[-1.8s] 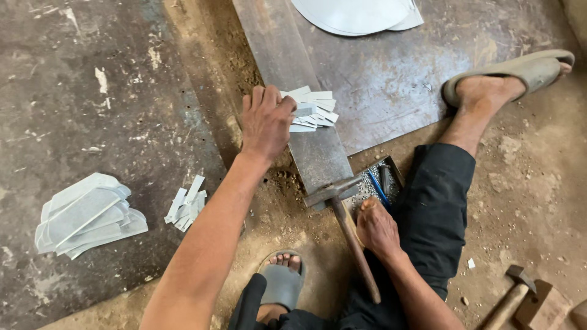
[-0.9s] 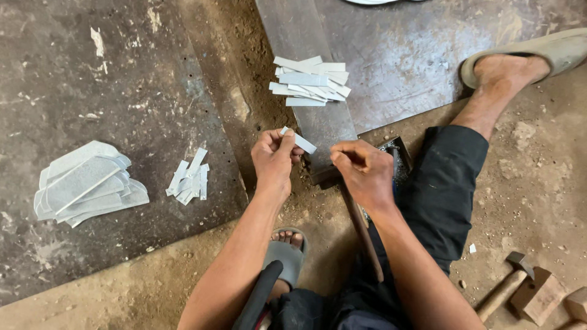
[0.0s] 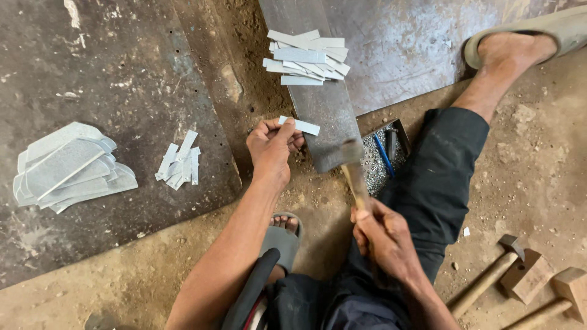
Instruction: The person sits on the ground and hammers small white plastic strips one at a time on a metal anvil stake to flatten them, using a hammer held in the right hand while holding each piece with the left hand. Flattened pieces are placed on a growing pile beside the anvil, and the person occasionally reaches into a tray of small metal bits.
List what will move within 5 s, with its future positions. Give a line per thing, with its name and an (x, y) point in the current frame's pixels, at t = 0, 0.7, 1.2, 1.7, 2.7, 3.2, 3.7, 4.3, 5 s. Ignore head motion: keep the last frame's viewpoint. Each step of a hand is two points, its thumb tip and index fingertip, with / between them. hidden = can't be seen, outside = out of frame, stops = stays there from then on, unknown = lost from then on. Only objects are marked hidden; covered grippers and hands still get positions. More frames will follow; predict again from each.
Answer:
wooden-handled cross-peen hammer: (360, 188) (350, 164) (369, 175) (366, 182) (349, 199) (349, 199) (349, 199) (349, 199) (355, 197)
small white strip: hidden hidden hidden hidden hidden (308, 52) (306, 46) (316, 31) (290, 126)
left hand: (290, 119)/(287, 123) (295, 123)/(290, 127) (296, 125)/(290, 130) (296, 128)/(290, 132) (284, 52)/(291, 39) (288, 51)/(296, 45) (288, 46)/(291, 48) (306, 41)/(300, 42) (282, 121)/(279, 125)
right hand: (360, 212)/(355, 219) (356, 192)/(363, 206) (385, 189)/(359, 215) (373, 196)/(365, 223) (362, 191)/(363, 192) (365, 181)/(360, 182) (361, 182)/(363, 180) (367, 183)/(368, 178) (319, 136)/(314, 133)

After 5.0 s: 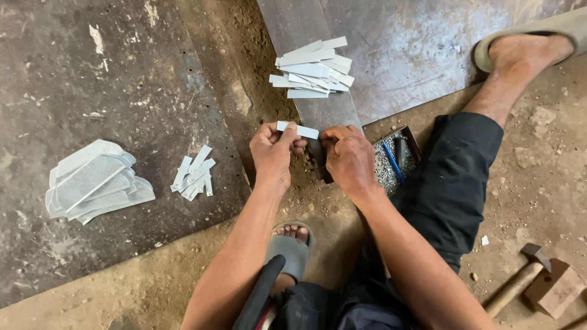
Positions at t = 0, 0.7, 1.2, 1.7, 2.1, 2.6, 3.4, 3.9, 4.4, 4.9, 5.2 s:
wooden-handled cross-peen hammer: (366, 200) (373, 196) (365, 177) (362, 170) (374, 183) (365, 171) (364, 201) stops
small white strip: (298, 130) (308, 133) (308, 134) (307, 132) (307, 133) (308, 132) (179, 163) stops
small white strip: hidden hidden hidden hidden hidden hidden hidden (316, 57) (313, 56) (289, 123) (294, 128)
left hand: (292, 125)/(289, 129) (304, 127)/(300, 129) (305, 128)/(300, 132) (305, 127)/(300, 132) (304, 127)/(299, 131) (304, 126)/(298, 131) (227, 123)/(222, 105) (295, 60)/(295, 52) (303, 53)/(298, 48) (295, 124)/(292, 124) (294, 125)/(291, 131)
right hand: (328, 139)/(323, 135) (373, 214)/(365, 224) (372, 193)/(367, 200) (369, 192)/(367, 203) (372, 191)/(369, 213) (375, 189)/(375, 213) (370, 189)/(365, 185) (382, 192)/(381, 186) (379, 186)/(376, 186) (384, 172)/(385, 168) (327, 141)/(329, 139)

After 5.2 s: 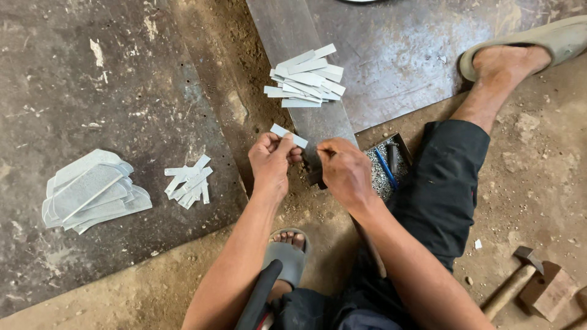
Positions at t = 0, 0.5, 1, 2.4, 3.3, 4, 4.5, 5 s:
wooden-handled cross-peen hammer: (356, 220) (356, 220) (360, 180) (386, 200) (348, 207) stops
small white strip: (289, 137) (299, 140) (302, 141) (300, 143) hidden (202, 172) stops
small white strip: hidden hidden hidden hidden hidden (310, 65) (284, 135) (296, 140)
left hand: (289, 134)/(286, 140) (295, 137)/(292, 142) (298, 135)/(295, 142) (300, 137)/(294, 143) (210, 152)/(199, 131) (307, 73)/(303, 67) (279, 128)/(288, 132) (289, 135)/(292, 138)
right hand: (321, 149)/(323, 147) (349, 196)/(362, 188) (369, 204)/(368, 229) (370, 215)/(365, 215) (367, 195)/(362, 189) (378, 190)/(372, 186) (334, 163)/(335, 157) (346, 164)/(353, 159)

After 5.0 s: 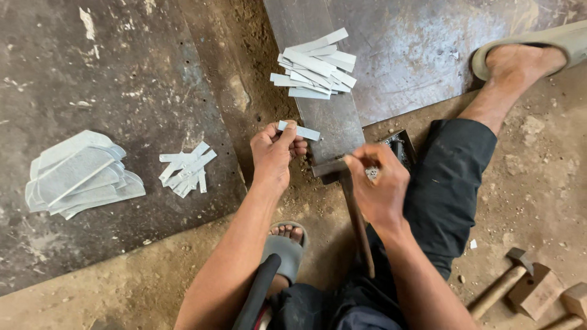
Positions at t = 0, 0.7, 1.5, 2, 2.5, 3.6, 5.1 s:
wooden-handled cross-peen hammer: (352, 202) (361, 168) (352, 165) (413, 193) (356, 195) (359, 204) (359, 204)
small white strip: (299, 130) (305, 130) (303, 129) (305, 131) (278, 130) hidden (206, 159)
small white strip: hidden hidden hidden hidden hidden (309, 66) (301, 129)
left hand: (292, 124)/(295, 127) (300, 124)/(300, 127) (300, 124)/(298, 129) (302, 124)/(299, 131) (277, 130)/(273, 125) (301, 74)/(299, 64) (297, 124)/(293, 128)
right hand: (351, 158)/(359, 153) (370, 198)/(368, 218) (357, 192)/(369, 215) (380, 209)/(371, 222) (362, 203)/(359, 221) (370, 182)/(374, 191) (331, 147)/(334, 134)

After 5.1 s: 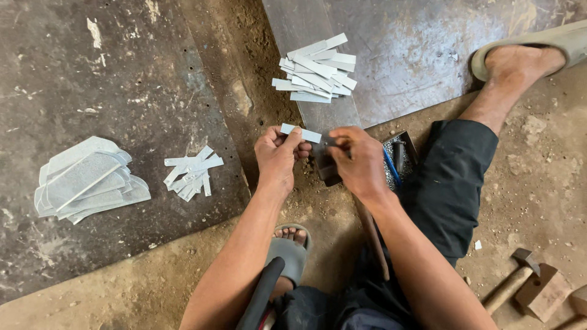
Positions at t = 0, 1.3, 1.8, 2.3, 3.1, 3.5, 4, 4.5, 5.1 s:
wooden-handled cross-peen hammer: (362, 209) (355, 170) (378, 184) (370, 173) (362, 209) (362, 209) (362, 209) (362, 209) (359, 200)
small white strip: hidden hidden hidden hidden hidden (316, 68) (321, 74) (293, 131) (306, 135)
left hand: (297, 128)/(294, 132) (309, 132)/(304, 136) (308, 131)/(302, 135) (306, 132)/(301, 137) (227, 130)/(222, 112) (303, 76)/(310, 61) (308, 89)/(314, 69) (292, 123)/(288, 130) (300, 131)/(296, 132)
right hand: (332, 150)/(334, 137) (362, 197)/(371, 216) (393, 200)/(373, 243) (375, 193)/(376, 217) (369, 198)/(365, 195) (374, 188)/(377, 195) (376, 188)/(374, 187) (329, 149)/(328, 145) (350, 218)/(367, 209)

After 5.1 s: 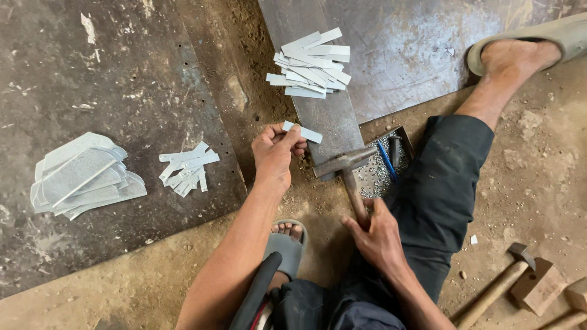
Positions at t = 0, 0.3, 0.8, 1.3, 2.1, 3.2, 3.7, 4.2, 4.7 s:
wooden-handled cross-peen hammer: (355, 196) (369, 192) (350, 170) (355, 176) (362, 172) (351, 204) stops
small white strip: (327, 37) (327, 37) (327, 37) (327, 37) (327, 37) (327, 37) (326, 42) (328, 24) (293, 114)
left hand: (297, 127)/(292, 128) (297, 126)/(294, 128) (301, 128)/(294, 129) (301, 126)/(294, 129) (300, 131)/(292, 132) (298, 45)/(296, 29) (317, 37)/(341, 31) (307, 33)/(329, 32) (288, 112)/(280, 105)
right hand: (346, 214)/(364, 205) (371, 214)/(366, 230) (362, 195)/(367, 215) (362, 193)/(362, 207) (369, 188)/(367, 212) (361, 197)/(365, 200) (363, 190)/(365, 200) (359, 192)/(356, 190) (378, 177)/(379, 171)

